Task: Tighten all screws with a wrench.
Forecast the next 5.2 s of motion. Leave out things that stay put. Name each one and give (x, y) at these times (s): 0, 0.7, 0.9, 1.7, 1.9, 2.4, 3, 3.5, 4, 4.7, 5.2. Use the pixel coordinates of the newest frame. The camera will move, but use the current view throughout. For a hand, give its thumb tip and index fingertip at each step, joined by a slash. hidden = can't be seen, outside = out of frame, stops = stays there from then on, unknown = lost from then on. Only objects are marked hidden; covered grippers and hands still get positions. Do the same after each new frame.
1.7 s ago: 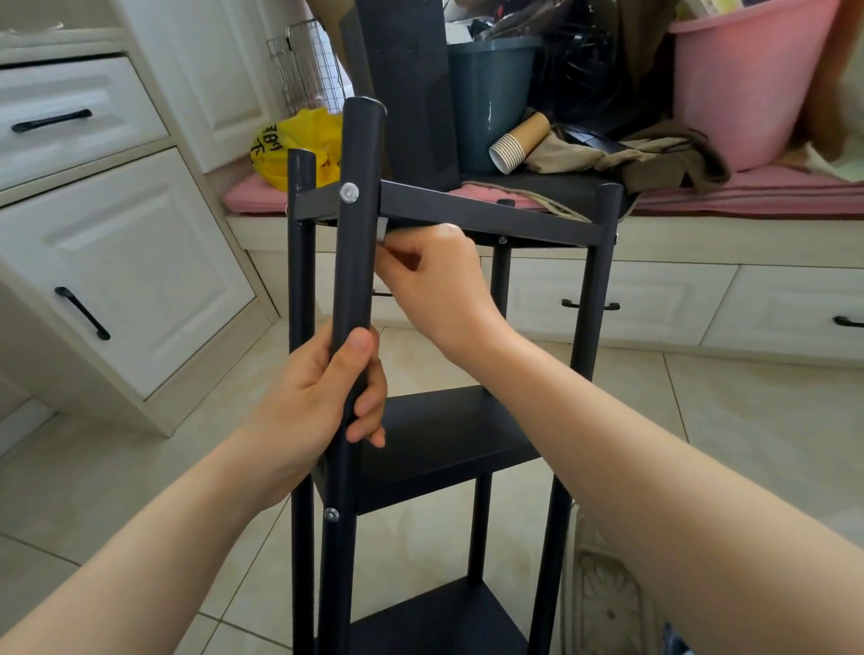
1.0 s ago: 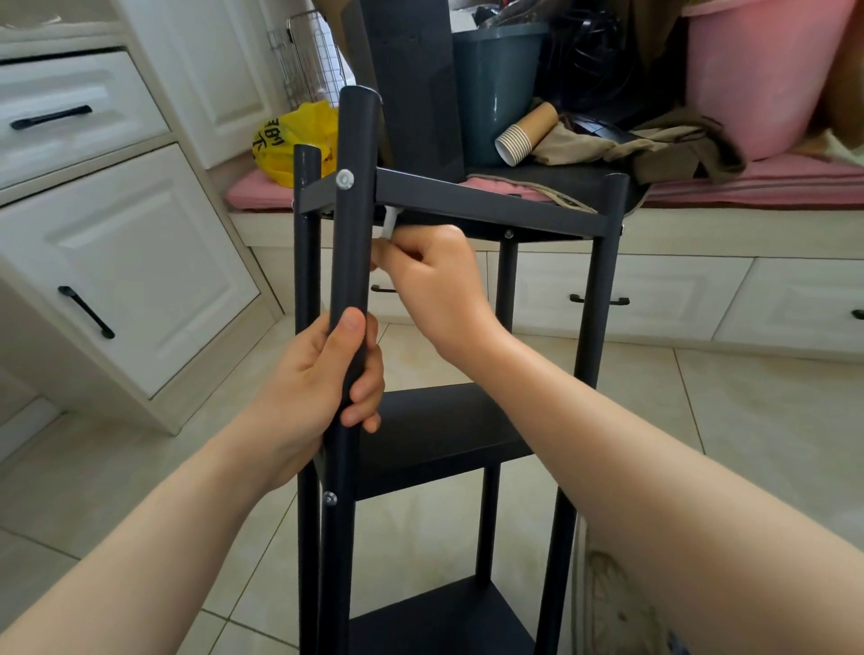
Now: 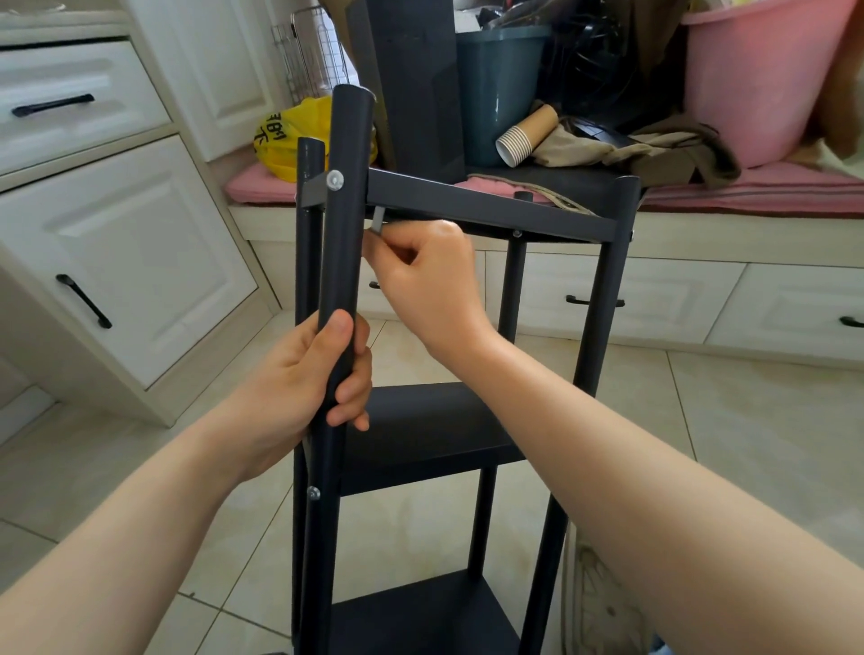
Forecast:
black three-tier metal shelf rack: (427, 432) (424, 431) (425, 434) (432, 435) (430, 438) (422, 437) (434, 437) (447, 436) (448, 433) (403, 413) (418, 400)
small silver open-end wrench: (377, 226) (375, 225) (389, 236) (386, 228) (379, 226) (388, 240) (398, 257) (539, 285) (604, 285) (558, 267) (531, 244)
left hand: (358, 303)/(369, 356) (355, 306)/(368, 357) (354, 308)/(367, 359) (361, 309)/(368, 359) (359, 312)/(368, 364) (362, 316)/(370, 368) (364, 302)/(372, 363) (379, 303)/(384, 360) (412, 337)/(381, 366) (293, 306)/(288, 327) (279, 305)/(282, 328)
right hand: (364, 235)/(371, 271) (363, 236)/(373, 282) (373, 251)/(378, 288) (370, 236)/(373, 275) (367, 235)/(363, 273) (359, 228)/(344, 233) (384, 272)/(381, 304) (530, 288)/(514, 318) (579, 296)/(568, 310) (535, 279)/(519, 301) (505, 255)/(490, 286)

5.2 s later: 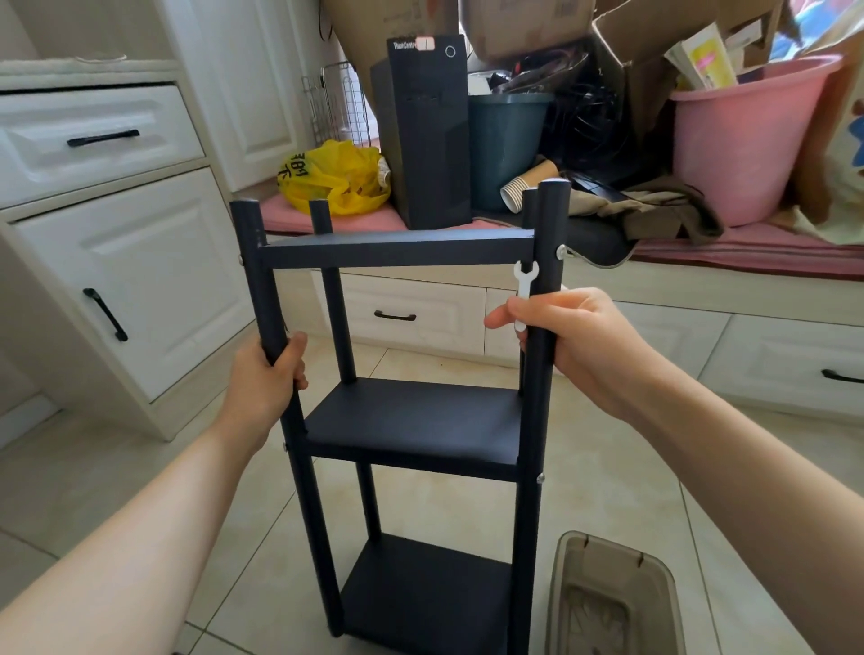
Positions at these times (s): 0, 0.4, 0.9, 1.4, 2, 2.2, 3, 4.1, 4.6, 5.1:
black three-tier metal shelf rack: (419, 423) (425, 440) (418, 450) (406, 446) (442, 459) (453, 458) (459, 467) stops
small silver open-end wrench: (524, 290) (495, 313) (475, 316) (418, 295) (433, 266) (477, 261) (441, 273) (432, 260) (417, 258) (442, 260)
left hand: (297, 330)/(298, 350) (296, 330)/(298, 350) (349, 374)/(282, 302) (490, 385)/(486, 390) (489, 381)/(468, 401) (476, 369)/(451, 390) (454, 372)/(432, 392) (450, 372)/(416, 402) (454, 364)/(412, 406) (448, 368)/(415, 400)
right hand: (501, 299)/(487, 324) (473, 329)/(462, 347) (456, 339)/(436, 344) (402, 314)/(383, 321) (415, 282)/(392, 299) (459, 283)/(437, 302) (430, 284)/(417, 314) (420, 266)/(422, 302) (409, 262)/(398, 292) (435, 268)/(436, 304)

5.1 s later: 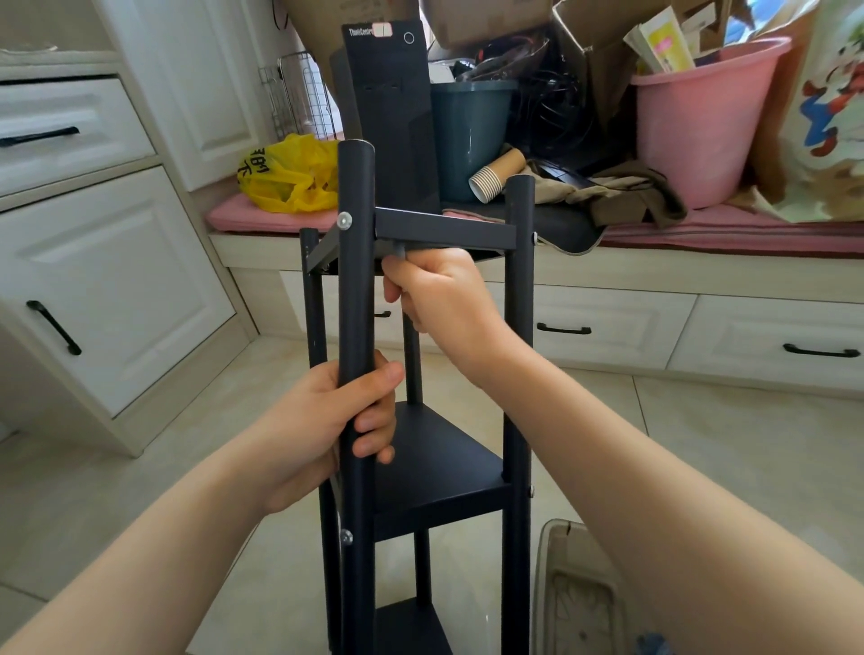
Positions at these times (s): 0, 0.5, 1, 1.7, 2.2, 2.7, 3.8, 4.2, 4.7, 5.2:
black three-tier metal shelf rack: (423, 467) (422, 470) (423, 471) (425, 471) (431, 469) (429, 474) (427, 468) (420, 466) (407, 459) (404, 468)
small silver open-end wrench: (400, 254) (390, 253) (376, 253) (390, 261) (400, 259) (384, 258) (398, 276) (412, 269) (396, 276) (388, 284)
left hand: (408, 368)/(375, 403) (407, 371)/(375, 405) (405, 376)/(371, 412) (405, 375)/(370, 406) (413, 376)/(377, 408) (414, 384)/(379, 414) (417, 365)/(374, 405) (424, 387)/(408, 390) (402, 461)/(369, 442) (397, 543)/(397, 539)
right hand: (394, 263)/(394, 300) (380, 261)/(372, 300) (368, 258)/(375, 310) (383, 272)/(388, 307) (390, 268)/(398, 306) (371, 269)/(383, 306) (382, 284)/(375, 319) (397, 284)/(394, 322) (381, 290)/(366, 329) (372, 300)/(360, 336)

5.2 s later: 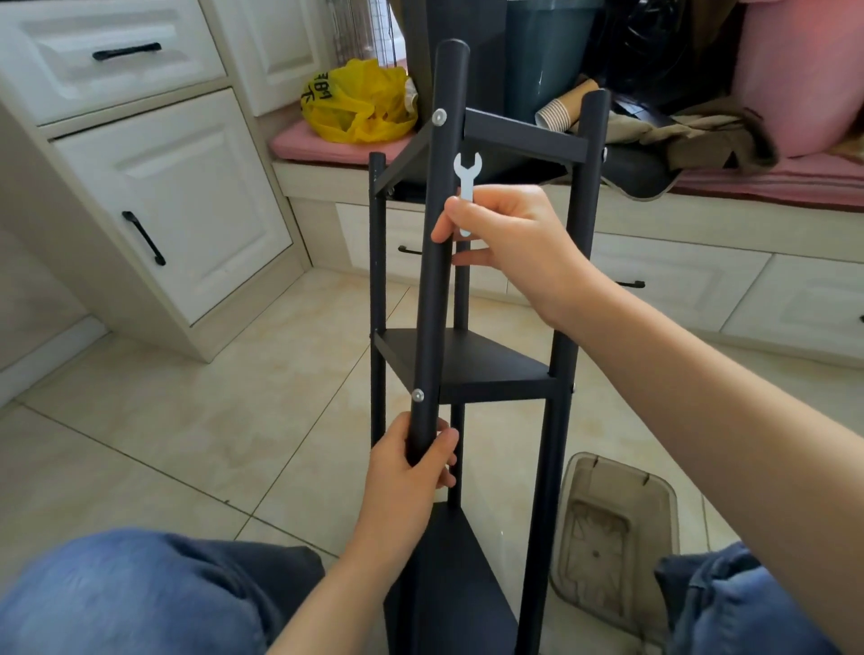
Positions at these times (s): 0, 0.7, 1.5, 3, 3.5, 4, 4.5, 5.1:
black three-tier metal shelf rack: (463, 365) (467, 350) (452, 347) (447, 341) (453, 340) (459, 342) (459, 342) (451, 342)
small silver open-end wrench: (467, 190) (526, 314) (465, 396) (432, 358) (432, 354) (447, 363) (442, 361) (429, 357)
left hand: (448, 431)/(448, 429) (464, 398)/(451, 398) (421, 391)/(417, 372) (406, 379)/(415, 363) (408, 378)/(417, 364) (409, 379)/(420, 374) (410, 379)/(418, 364) (399, 380)/(410, 367)
right hand: (450, 206)/(437, 238) (512, 320)/(496, 354) (463, 403)/(452, 433) (425, 361)/(416, 372) (428, 361)/(419, 370) (442, 368)/(429, 385) (434, 363)/(429, 390) (418, 361)/(414, 370)

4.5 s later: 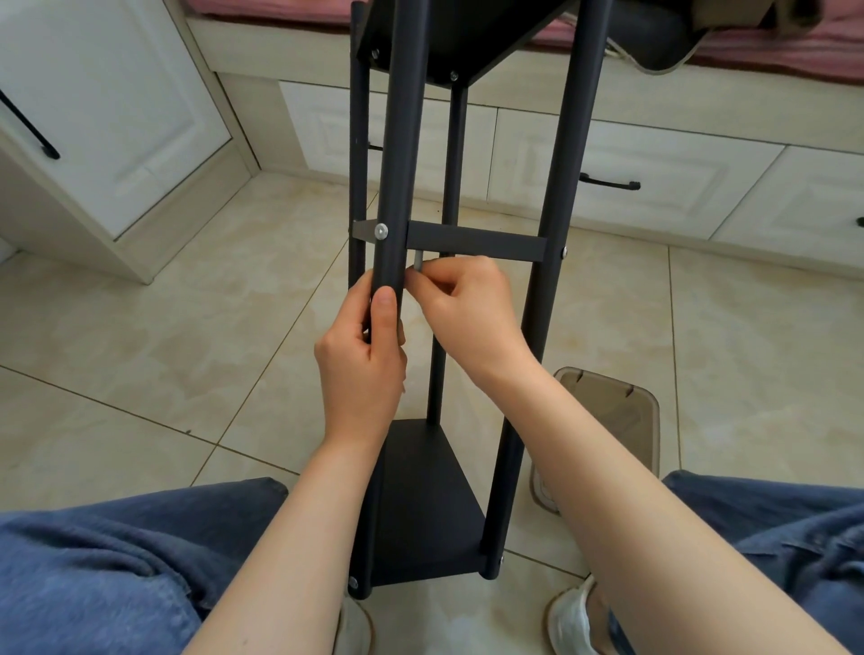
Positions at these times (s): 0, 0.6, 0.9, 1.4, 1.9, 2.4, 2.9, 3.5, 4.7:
black three-tier metal shelf rack: (440, 238) (430, 238) (429, 238) (432, 239) (438, 240) (437, 242) (442, 242) (445, 245) (464, 252)
small silver open-end wrench: (419, 263) (402, 260) (398, 258) (428, 270) (417, 264) (408, 264) (405, 259) (444, 296) (601, 147)
left hand: (379, 285)/(389, 269) (365, 287)/(378, 272) (365, 288)/(377, 276) (372, 288)/(381, 283) (374, 287)/(387, 276) (371, 291)/(387, 278) (376, 292)/(382, 275) (379, 295)/(386, 285) (393, 322)/(386, 313)
right hand: (409, 266)/(403, 301) (389, 266)/(383, 277) (387, 262)/(379, 270) (422, 278)/(403, 284) (412, 269)/(395, 279) (397, 270)/(385, 276) (401, 262)/(394, 266) (432, 311)/(420, 317) (563, 185)/(547, 198)

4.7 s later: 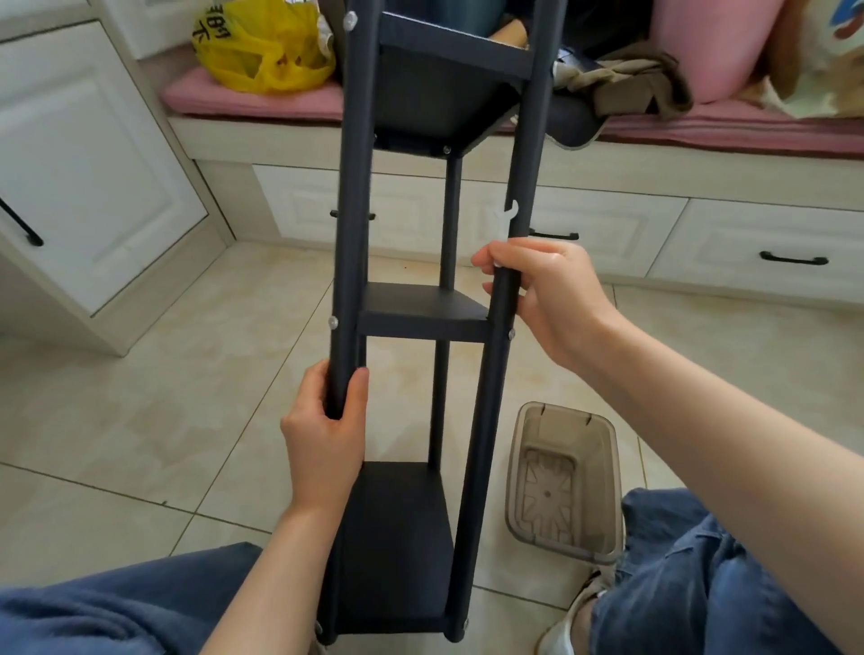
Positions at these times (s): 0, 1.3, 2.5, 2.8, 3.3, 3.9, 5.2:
black three-tier metal shelf rack: (414, 311) (396, 326) (387, 309) (384, 306) (386, 306) (386, 302) (390, 288)
small silver open-end wrench: (509, 227) (409, 238) (434, 341) (393, 362) (374, 341) (369, 338) (361, 307)
left hand: (360, 374)/(354, 366) (435, 408)/(416, 384) (374, 387)/(360, 377) (361, 383)/(350, 369) (355, 375)/(348, 362) (349, 366)/(342, 353) (340, 331)/(341, 328)
right hand: (487, 254)/(473, 266) (393, 263)/(377, 264) (423, 356)/(408, 368) (388, 377)/(373, 388) (362, 343)/(359, 365) (361, 343)/(348, 350) (356, 313)/(345, 323)

